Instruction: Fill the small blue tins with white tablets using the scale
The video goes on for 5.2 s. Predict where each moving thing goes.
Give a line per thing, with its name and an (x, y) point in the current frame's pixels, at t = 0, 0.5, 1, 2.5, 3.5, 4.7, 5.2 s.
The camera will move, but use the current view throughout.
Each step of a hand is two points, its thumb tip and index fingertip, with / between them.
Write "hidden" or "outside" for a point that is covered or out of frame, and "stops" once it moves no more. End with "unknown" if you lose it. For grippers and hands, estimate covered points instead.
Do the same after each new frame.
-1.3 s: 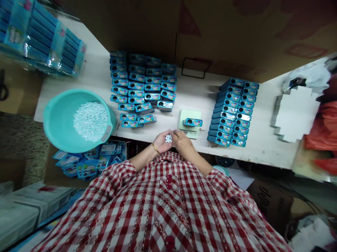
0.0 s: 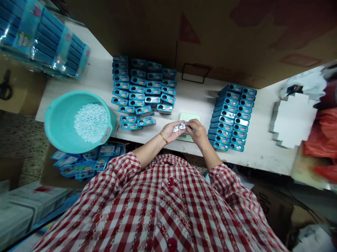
handful of white tablets: (180, 127) (177, 127) (162, 136) (164, 145) (172, 132) (164, 146) (166, 153)
left hand: (183, 122)/(185, 121) (179, 121)/(182, 121) (163, 131)/(168, 130) (167, 139)/(171, 139) (174, 127)/(179, 127) (167, 142)/(172, 141) (169, 152)/(176, 148)
right hand: (187, 127)/(183, 125) (200, 128)/(197, 126) (199, 147)/(201, 144) (169, 148)/(165, 143) (191, 128)/(188, 126) (182, 145)/(177, 140) (170, 155)/(169, 152)

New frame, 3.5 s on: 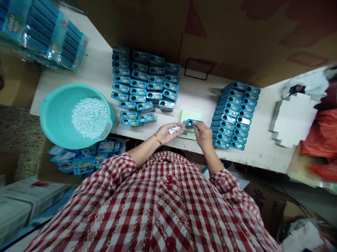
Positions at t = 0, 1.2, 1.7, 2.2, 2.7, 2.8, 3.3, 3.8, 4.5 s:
small blue tin: (193, 123) (193, 123) (193, 123) (190, 122) (162, 113) stops
small blue tin: (222, 145) (222, 145) (222, 145) (222, 145) (222, 145) (221, 142) (221, 143) (187, 124) (193, 125)
handful of white tablets: (174, 130) (165, 143) (167, 150) (162, 146) (155, 140) (156, 139) (162, 139) (161, 140) (161, 148)
left hand: (177, 124)/(182, 124) (169, 139)/(174, 138) (171, 150)/(178, 145) (166, 143)/(170, 140) (159, 138)/(162, 134) (161, 136)/(164, 133) (166, 137)/(169, 134) (164, 135)/(168, 135) (166, 141)/(167, 143)
right hand: (194, 126)/(191, 124) (184, 142)/(179, 137) (172, 152)/(170, 149) (193, 124)/(193, 117) (190, 130)/(190, 125) (210, 142)/(210, 137) (218, 147)/(215, 146) (187, 129)/(185, 126) (165, 150)/(162, 148)

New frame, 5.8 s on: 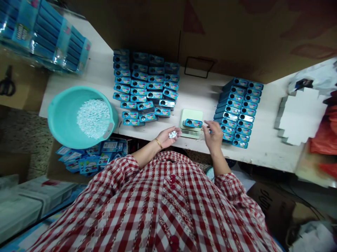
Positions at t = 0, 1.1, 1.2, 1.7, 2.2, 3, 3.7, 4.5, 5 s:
small blue tin: (194, 123) (194, 124) (194, 124) (189, 125) (182, 131) (187, 130) (194, 123) (193, 123) (173, 129)
handful of white tablets: (173, 134) (167, 136) (167, 135) (166, 133) (169, 131) (171, 132) (163, 136) (154, 137) (148, 141)
left hand: (175, 127)/(180, 130) (172, 131)/(173, 130) (172, 131)/(173, 130) (169, 128)/(172, 128) (170, 123)/(174, 125) (173, 125)/(177, 127) (166, 127)/(168, 130) (156, 131)/(159, 132) (149, 135)/(151, 136)
right hand: (202, 127)/(201, 122) (198, 130)/(202, 121) (197, 129)/(201, 120) (191, 129)/(192, 122) (186, 135)/(185, 126) (190, 135)/(190, 127) (194, 127)/(197, 119) (197, 129)/(204, 117) (175, 132)/(175, 125)

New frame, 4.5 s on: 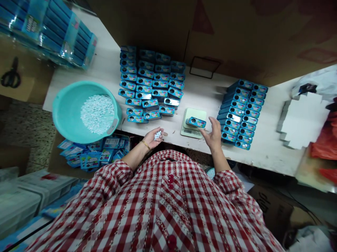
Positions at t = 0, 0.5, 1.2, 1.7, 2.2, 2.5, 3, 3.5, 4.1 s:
small blue tin: (197, 122) (177, 128) (152, 118) stops
small blue tin: (229, 137) (229, 137) (228, 136) (195, 126) (198, 123) stops
handful of white tablets: (158, 135) (151, 139) (150, 130) (151, 128) (168, 140) (168, 145) (171, 145) (173, 139) (169, 139)
left hand: (160, 128)/(162, 130) (153, 132)/(155, 133) (152, 126)/(153, 125) (153, 124)/(152, 123) (171, 134)/(175, 134) (173, 138)/(174, 139) (175, 139)/(177, 140) (178, 133)/(183, 135) (174, 134)/(179, 134)
right hand: (201, 128)/(209, 117) (179, 130)/(178, 124) (223, 140)/(224, 135) (200, 130)/(198, 129) (173, 145)/(169, 140) (173, 146)/(169, 142) (175, 146)/(173, 143) (196, 127)/(194, 125) (211, 125)/(208, 123)

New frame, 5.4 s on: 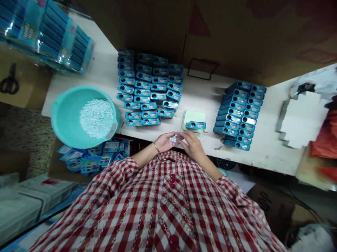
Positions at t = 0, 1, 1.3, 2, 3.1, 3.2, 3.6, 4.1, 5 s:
small blue tin: (197, 125) (197, 125) (197, 125) (197, 125) (197, 125) (197, 125) (195, 125) (191, 76) (191, 77)
small blue tin: (230, 132) (230, 132) (230, 132) (230, 132) (230, 132) (230, 132) (230, 132) (222, 130) (208, 128)
handful of white tablets: (173, 139) (176, 134) (170, 146) (179, 140) (174, 145) (173, 145) (169, 141) (158, 137) (168, 137)
left hand: (175, 133)/(180, 133) (179, 129)/(183, 126) (173, 138)/(179, 140) (182, 134)/(187, 134) (174, 141)/(180, 142) (174, 140)/(180, 141) (172, 136)/(175, 135) (160, 134)/(162, 132) (171, 133)/(173, 132)
right hand: (181, 141)/(179, 134) (196, 129)/(192, 125) (174, 149)/(169, 145) (189, 136)/(188, 136) (190, 139)/(186, 138) (194, 133)/(191, 132) (200, 127)/(198, 119) (197, 82)/(196, 73) (213, 131)/(209, 129)

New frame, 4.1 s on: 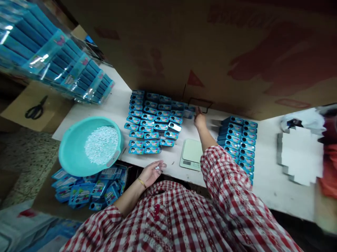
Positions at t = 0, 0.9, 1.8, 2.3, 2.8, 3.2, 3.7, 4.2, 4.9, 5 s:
small blue tin: (220, 164) (207, 159) (195, 153) (189, 154) (187, 155) (193, 157) (190, 159) (195, 154) stops
handful of white tablets: (157, 168) (167, 167) (164, 166) (169, 162) (174, 158) (177, 155) (178, 154) (167, 165) (164, 171) (164, 170)
left hand: (160, 164)/(162, 162) (170, 164)/(172, 163) (165, 160)/(169, 160) (175, 147)/(182, 149) (182, 147)/(185, 147) (179, 149)/(183, 149) (180, 148)/(184, 147) (169, 160)/(173, 158) (166, 166)/(171, 163) (166, 165)/(171, 162)
right hand: (195, 116)/(194, 109) (211, 163)/(208, 161) (203, 162)/(208, 153) (194, 158)/(193, 151) (187, 162)/(180, 155) (201, 161)/(198, 153) (199, 163)/(195, 155) (198, 162)/(203, 151) (214, 168)/(216, 162) (209, 166)/(213, 159)

